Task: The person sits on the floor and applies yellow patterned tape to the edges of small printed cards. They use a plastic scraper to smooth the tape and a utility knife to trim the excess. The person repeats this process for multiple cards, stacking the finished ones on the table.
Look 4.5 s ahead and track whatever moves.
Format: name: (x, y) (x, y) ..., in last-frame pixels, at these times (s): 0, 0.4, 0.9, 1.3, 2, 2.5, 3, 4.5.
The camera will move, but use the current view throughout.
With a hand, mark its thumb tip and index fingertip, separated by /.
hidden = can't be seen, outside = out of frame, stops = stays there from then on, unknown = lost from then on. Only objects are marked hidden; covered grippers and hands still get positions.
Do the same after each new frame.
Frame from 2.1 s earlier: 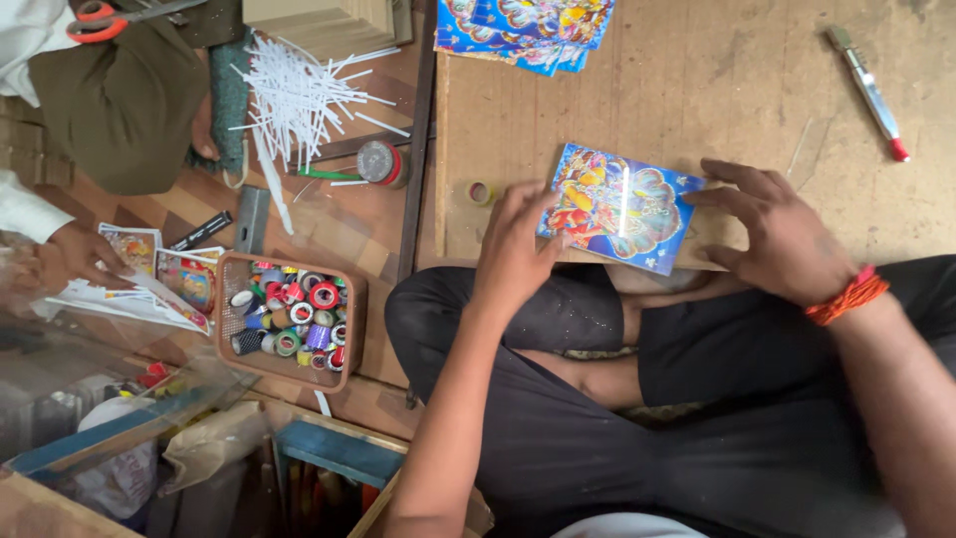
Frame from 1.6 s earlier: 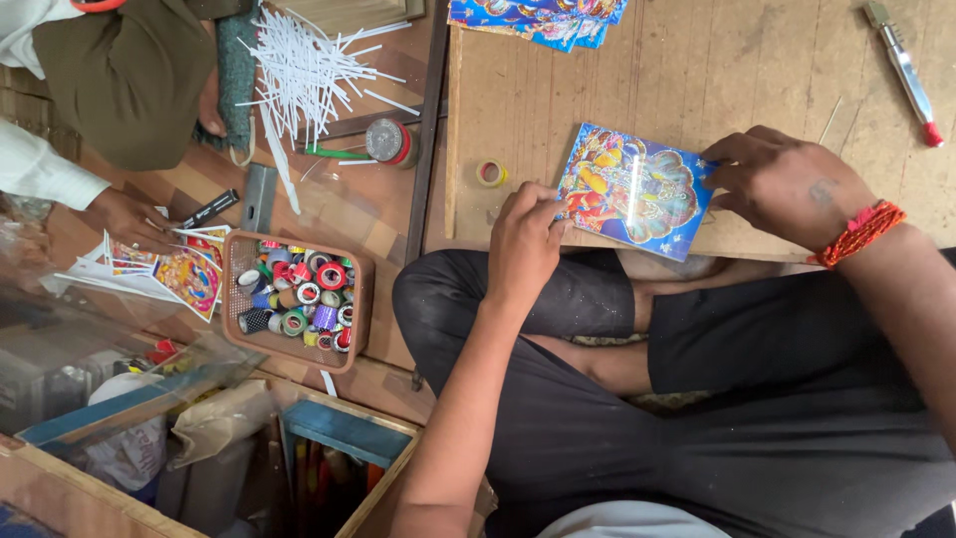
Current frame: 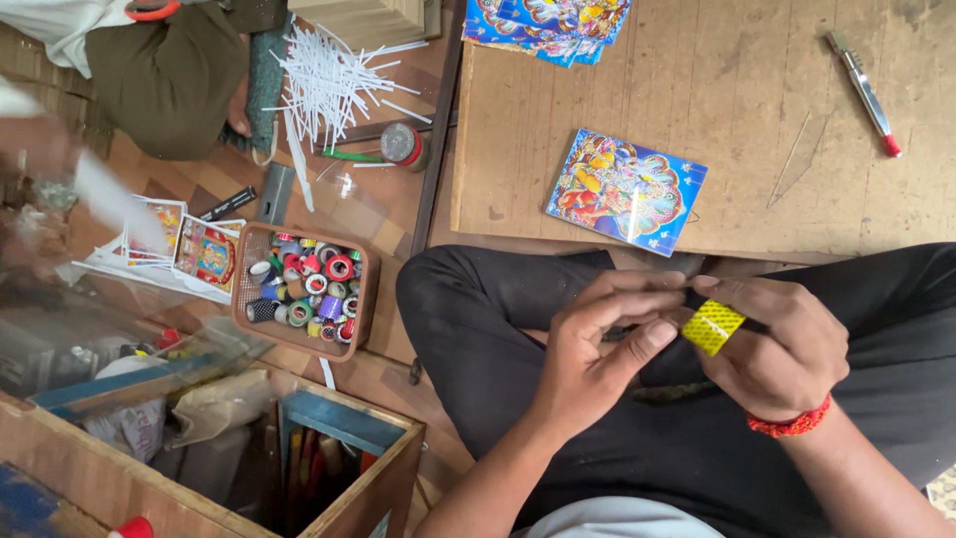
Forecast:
yellow patterned tape roll: (713, 326) (702, 327) (679, 323) (655, 325) (689, 288) (689, 274) (688, 269) hidden
left hand: (671, 327)/(680, 299) (669, 336)/(672, 316) (649, 339)/(633, 333) (641, 328)/(618, 325) (539, 224)/(533, 228) (547, 211)/(539, 211) stops
right hand: (686, 313)/(722, 324) (710, 319)/(727, 340) (694, 332)/(699, 334) (651, 355)/(662, 326) (689, 303)/(693, 285) (691, 290)/(685, 262) (697, 297)/(675, 263) (671, 252)/(666, 219)

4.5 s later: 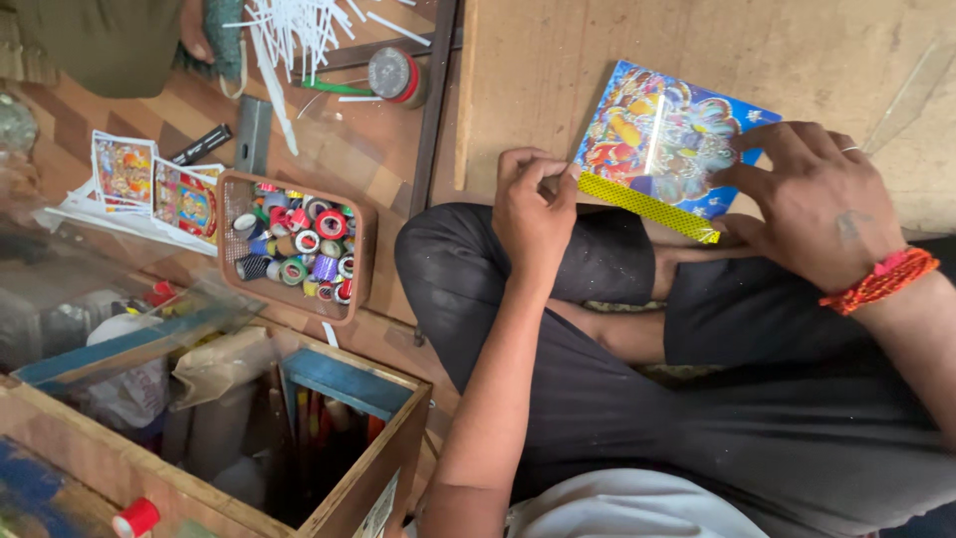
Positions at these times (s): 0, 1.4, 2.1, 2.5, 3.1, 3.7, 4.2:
blue deity picture card with clear cover: (672, 148) (677, 148) (678, 176) stops
left hand: (574, 167)/(563, 169) (579, 162)/(583, 132) (624, 225)/(610, 174) (626, 227)/(611, 175) (626, 230)/(616, 175) (595, 230)/(615, 177) (570, 225)/(614, 181)
right hand: (722, 224)/(721, 183) (739, 213)/(716, 186) (727, 235)/(726, 196) (731, 240)/(729, 196) (727, 238)/(731, 199) (663, 234)/(676, 179) (607, 228)/(619, 156)

